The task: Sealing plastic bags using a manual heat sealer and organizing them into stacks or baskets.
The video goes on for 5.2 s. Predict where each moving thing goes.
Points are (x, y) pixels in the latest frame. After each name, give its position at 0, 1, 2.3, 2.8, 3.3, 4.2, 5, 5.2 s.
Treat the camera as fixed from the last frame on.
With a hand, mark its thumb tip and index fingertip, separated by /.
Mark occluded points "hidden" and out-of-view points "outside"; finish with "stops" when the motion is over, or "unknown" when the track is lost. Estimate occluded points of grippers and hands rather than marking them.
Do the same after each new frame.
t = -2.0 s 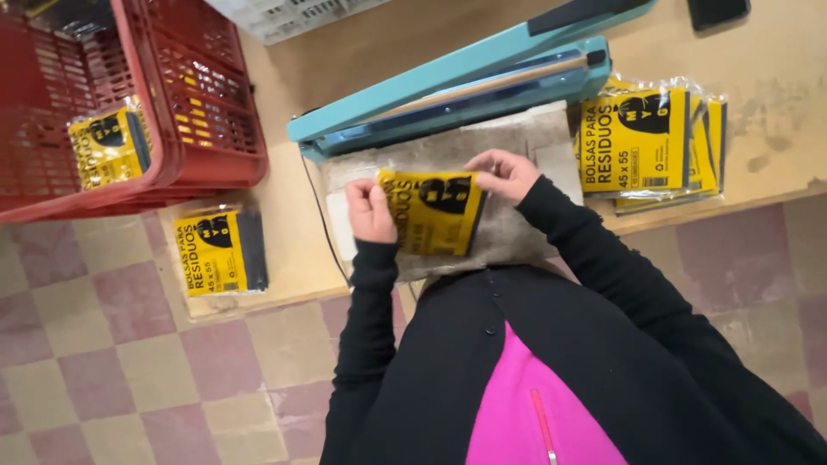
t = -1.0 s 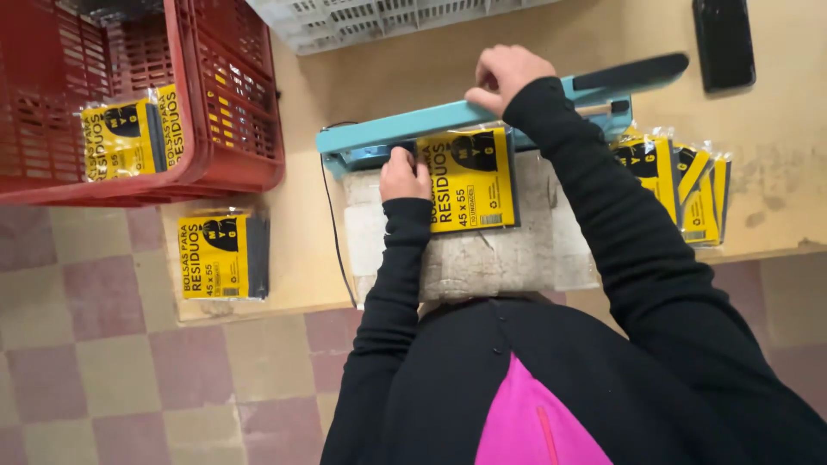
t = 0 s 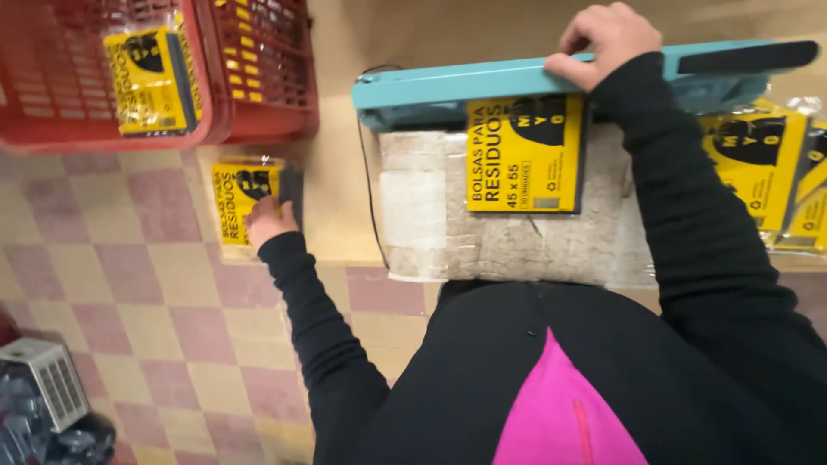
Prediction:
teal heat sealer: (562, 85) (573, 84) (573, 84) (552, 105) (559, 108) (570, 121) stops
yellow trash bag packet: (525, 152) (541, 150) (771, 187) (771, 187) (771, 187) (771, 187) (771, 187) hidden
yellow trash bag packet: (255, 200) (475, 239) (535, 175) (527, 169) (538, 183) (538, 183) (537, 153) (707, 169)
yellow trash bag packet: hidden (267, 225) (267, 225) (267, 225) (266, 221) (337, 249) (487, 253) (471, 253)
left hand: (288, 203)/(275, 201) (450, 202)/(417, 179) (475, 119)/(453, 127) (468, 124)/(454, 138) (318, 215)/(288, 205) (340, 244)/(331, 251) (447, 202)/(431, 196) (433, 203)/(421, 196)
right hand: (555, 64)/(576, 59) (574, 146)/(607, 136) (563, 131)/(594, 123) (540, 82)/(562, 70) (586, 94)/(602, 89) (556, 88)/(571, 83) (581, 158)/(597, 142) (729, 174)/(749, 172)

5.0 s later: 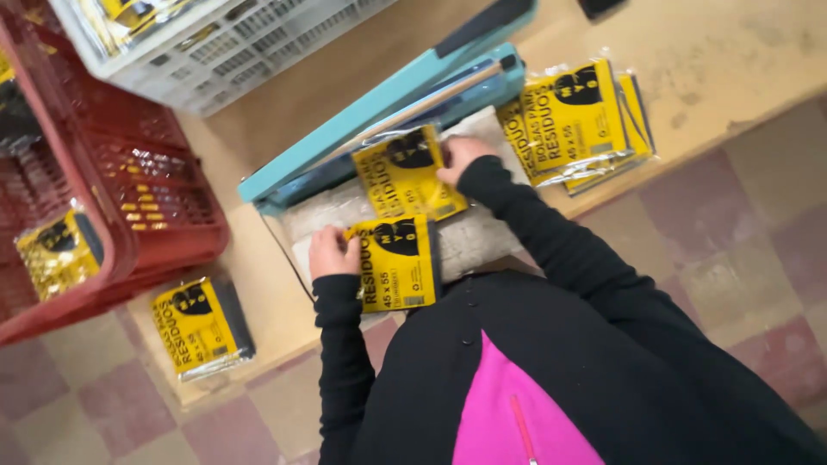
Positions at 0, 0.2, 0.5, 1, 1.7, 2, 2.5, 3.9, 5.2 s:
yellow trash bag packet: (408, 173) (540, 138) (566, 112) stops
yellow trash bag packet: (394, 264) (378, 267) (407, 240) (402, 181) (404, 177) (390, 189) (390, 189) (465, 180) (557, 134)
yellow trash bag packet: (203, 323) (203, 323) (203, 323) (203, 323) (203, 323) (203, 323) (200, 325) (349, 258) (390, 170)
left hand: (357, 240)/(341, 239) (342, 244)/(331, 242) (365, 217)/(359, 212) (355, 164)/(340, 174) (352, 171)/(346, 180) (255, 263)/(249, 269) (170, 325)/(165, 333) (300, 278)/(290, 274) (349, 162)/(337, 167)
right hand: (450, 166)/(458, 151) (564, 138)/(577, 131) (483, 186)/(482, 150) (420, 147)/(441, 138) (388, 110)/(405, 95) (396, 117)/(410, 105) (378, 125)/(396, 114) (498, 156)/(513, 143) (373, 110)/(377, 100)

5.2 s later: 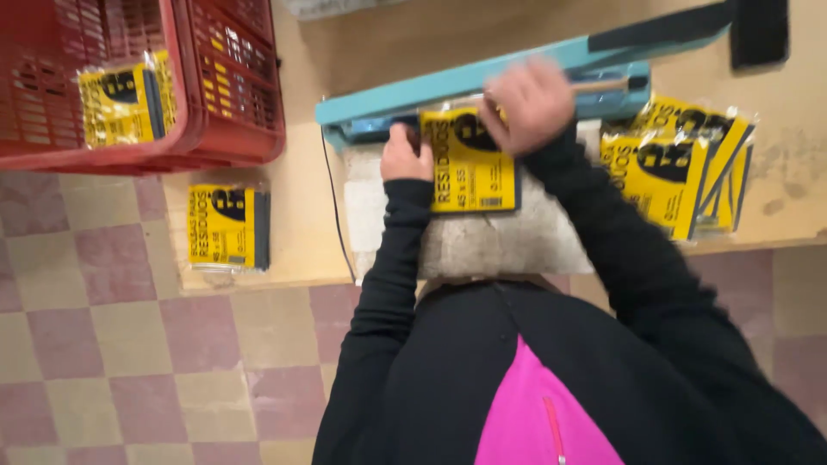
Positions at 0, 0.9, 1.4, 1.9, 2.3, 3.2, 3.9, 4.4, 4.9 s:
yellow trash bag packet: (470, 160) (464, 137) (473, 151) (464, 179) (472, 226) (633, 180) (629, 221) hidden hidden
stack of yellow packets: (682, 171) (682, 171) (682, 171) (682, 171) (682, 171) (637, 164) (610, 218) (718, 162) (764, 176)
left hand: (426, 136)/(411, 138) (449, 158)/(408, 131) (453, 142)/(420, 137) (434, 158)/(417, 156) (437, 198)/(434, 181) (556, 238)/(558, 243) (575, 248)/(568, 248) (672, 212)/(655, 178) (776, 153)/(751, 118)
right hand: (485, 96)/(496, 87) (474, 83)/(492, 69) (481, 77)/(498, 63) (512, 92)/(518, 85) (496, 171)/(502, 170) (606, 166)/(620, 134) (609, 204)/(590, 188) (707, 206)/(708, 170) (739, 182)/(714, 172)

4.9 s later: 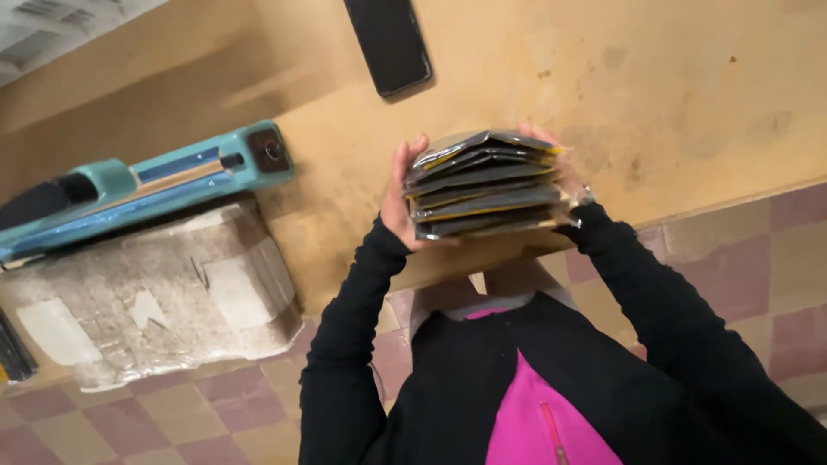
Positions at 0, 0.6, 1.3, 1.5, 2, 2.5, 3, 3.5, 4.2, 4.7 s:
stack of yellow packets: (486, 185) (504, 182) (511, 177) (523, 174) (498, 208) (520, 163) outside outside outside outside
left hand: (437, 190)/(420, 142) (467, 260)/(413, 144) (449, 208)/(444, 153) (509, 244)/(480, 126) (481, 192)/(484, 154) (487, 151)/(497, 140) outside outside outside outside
right hand: (537, 149)/(523, 133) (529, 186)/(535, 154) (520, 206)/(541, 145) (519, 208)/(541, 141) (508, 166)/(500, 135) (566, 164)/(565, 137) outside outside outside outside

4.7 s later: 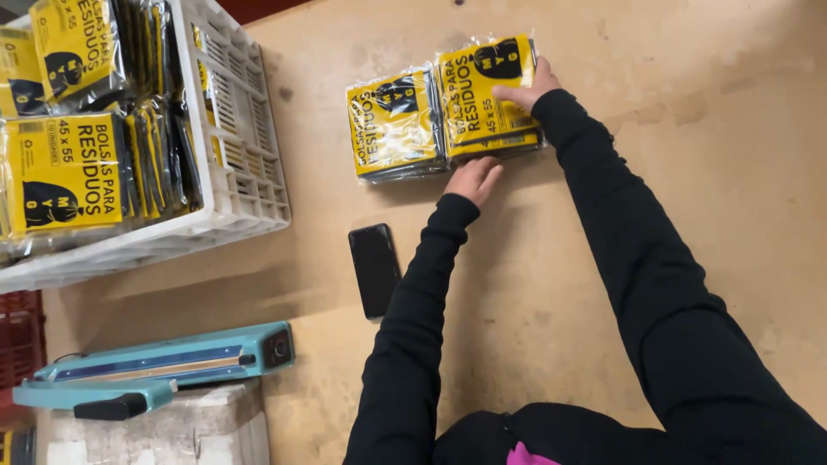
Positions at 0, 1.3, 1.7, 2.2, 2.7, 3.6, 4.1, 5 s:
yellow trash bag packet: outside outside outside outside (81, 437) (135, 432) outside outside
stack of yellow packets: (490, 98) (492, 66) (483, 55) (483, 55) hidden hidden hidden hidden
stack of yellow packets: (394, 125) (405, 84) (394, 88) (394, 88) hidden hidden hidden hidden
stack of yellow packets: hidden hidden hidden outside outside outside outside (65, 310)
left hand: (500, 172)/(495, 165) (359, 109)/(364, 107) (355, 125)/(348, 121) (324, 428)/(331, 419) (156, 408)/(135, 404) outside/(151, 450) (68, 456)/(62, 447) (10, 379)/outside
right hand: (499, 95)/(529, 66) (519, 132)/(536, 67) (511, 139)/(555, 71) (395, 363)/(391, 353) (288, 457)/(280, 457) (238, 363)/(248, 343) outside (69, 303)/(96, 281)

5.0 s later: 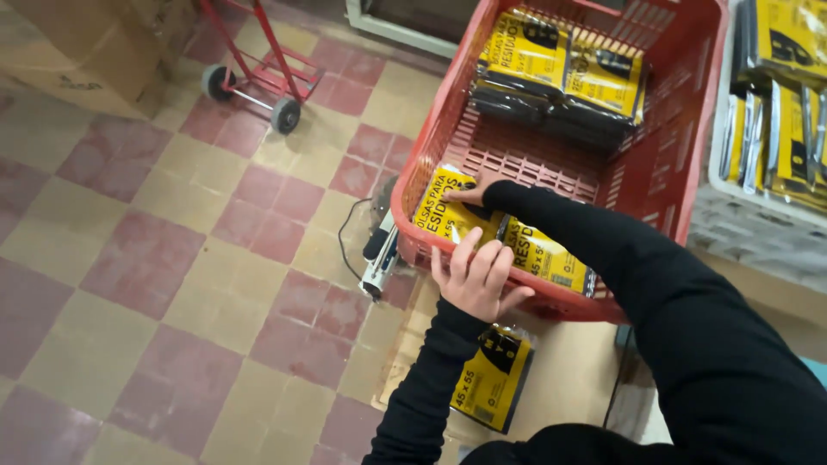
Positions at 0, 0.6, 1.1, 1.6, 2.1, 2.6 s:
stack of yellow packets: (459, 207) (464, 203) (479, 187) (637, 343) (533, 373) (565, 397)
left hand: (534, 284)/(505, 245) (529, 272)/(508, 239) (527, 284)/(506, 251) (502, 408)/(510, 350) (450, 391)/(482, 384) (494, 430)/(486, 422)
right hand: (446, 197)/(456, 190) (470, 211)/(460, 205) (495, 186)/(480, 177) (639, 329)/(575, 293) (540, 367)/(521, 342) (607, 419)/(603, 375)

